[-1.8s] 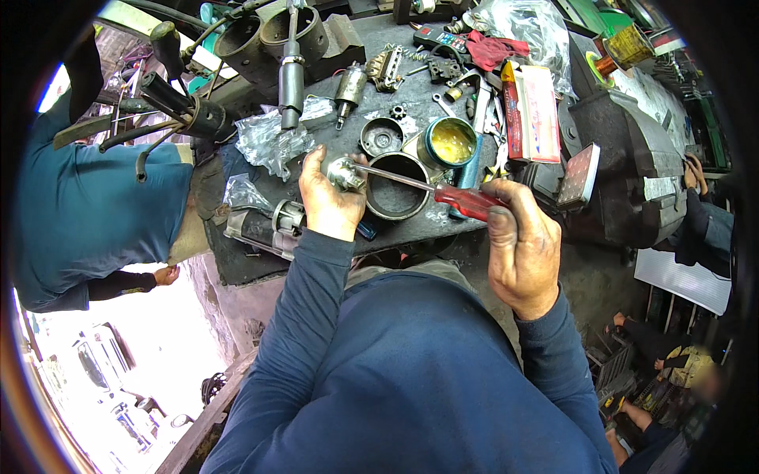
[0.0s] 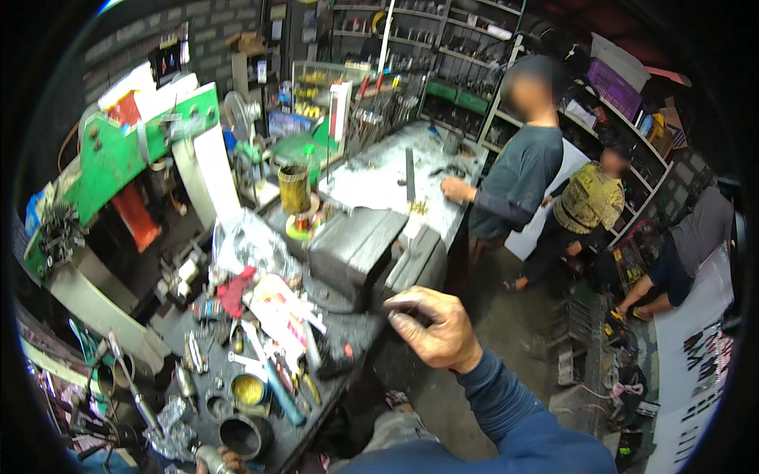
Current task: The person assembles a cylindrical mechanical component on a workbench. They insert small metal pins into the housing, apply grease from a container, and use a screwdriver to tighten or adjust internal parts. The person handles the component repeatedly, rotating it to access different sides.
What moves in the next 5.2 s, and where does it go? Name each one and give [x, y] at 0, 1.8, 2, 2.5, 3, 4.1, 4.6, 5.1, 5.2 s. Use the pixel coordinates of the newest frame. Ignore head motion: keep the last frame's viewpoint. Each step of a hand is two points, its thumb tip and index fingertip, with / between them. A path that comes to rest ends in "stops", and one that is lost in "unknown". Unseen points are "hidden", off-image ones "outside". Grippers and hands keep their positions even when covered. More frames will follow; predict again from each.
silver cylindrical starter solenoid: [213, 460] hidden hidden hidden hidden [409, 343] outside outside outside
blue-handled screwdriver: hidden [436, 131] [436, 131] [436, 131] [436, 121] [443, 234] [435, 433] [348, 462] [336, 459]
left hand: [213, 463]/[208, 451] [416, 186]/[409, 186] [428, 203]/[422, 203] [440, 207]/[434, 210] [425, 197]/[419, 203] [405, 356]/[385, 336] outside outside outside
right hand: [399, 321]/[394, 306] [417, 139]/[418, 139] [420, 136]/[421, 134] [434, 136]/[437, 136] [435, 119]/[435, 122] [468, 232]/[440, 235] [457, 407]/[434, 414] [370, 443]/[352, 444] [355, 448]/[340, 448]

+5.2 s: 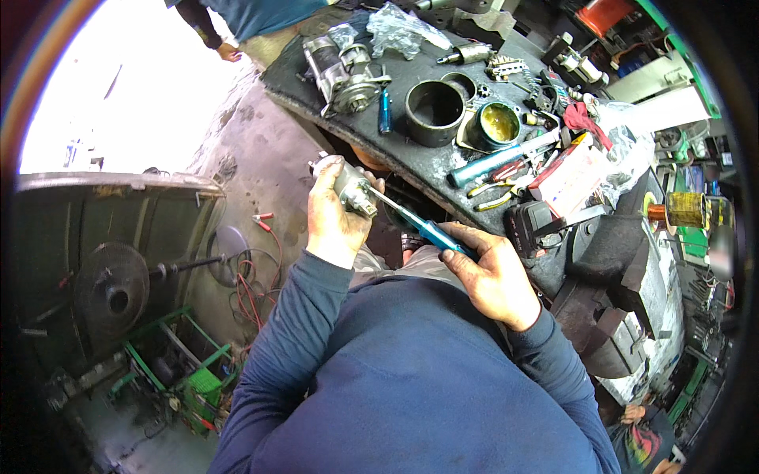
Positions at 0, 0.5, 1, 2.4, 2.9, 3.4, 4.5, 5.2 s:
silver cylindrical starter solenoid: [347, 185] [370, 137] [396, 145] [346, 176] [302, 280] [270, 281] [297, 199] [363, 161]
blue-handled screwdriver: [425, 226] [399, 178] [417, 180] [297, 216] [297, 216] [312, 216] [380, 258] [413, 232]
left hand: [336, 161]/[338, 163] [373, 115]/[374, 121] [402, 119]/[400, 126] [348, 157]/[354, 162] [292, 266]/[298, 266] [263, 279]/[274, 276] [285, 182]/[294, 185] [355, 134]/[371, 145]
right hand: [446, 255]/[441, 233] [406, 215]/[420, 189] [425, 209]/[437, 181] [422, 230]/[425, 225] [347, 221]/[351, 215] [291, 233]/[292, 224] [333, 265]/[341, 241] [393, 245]/[414, 226]

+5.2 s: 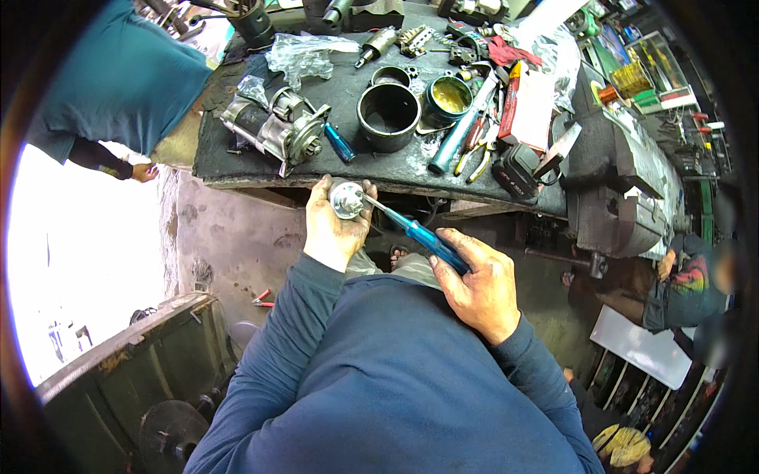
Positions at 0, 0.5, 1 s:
silver cylindrical starter solenoid: [347, 199] [365, 179] [379, 176]
left hand: [325, 178]/[345, 180] [356, 153]/[360, 160] [381, 154]/[374, 154]
right hand: [438, 261]/[445, 234] [442, 237]/[438, 229] [458, 224]/[452, 217]

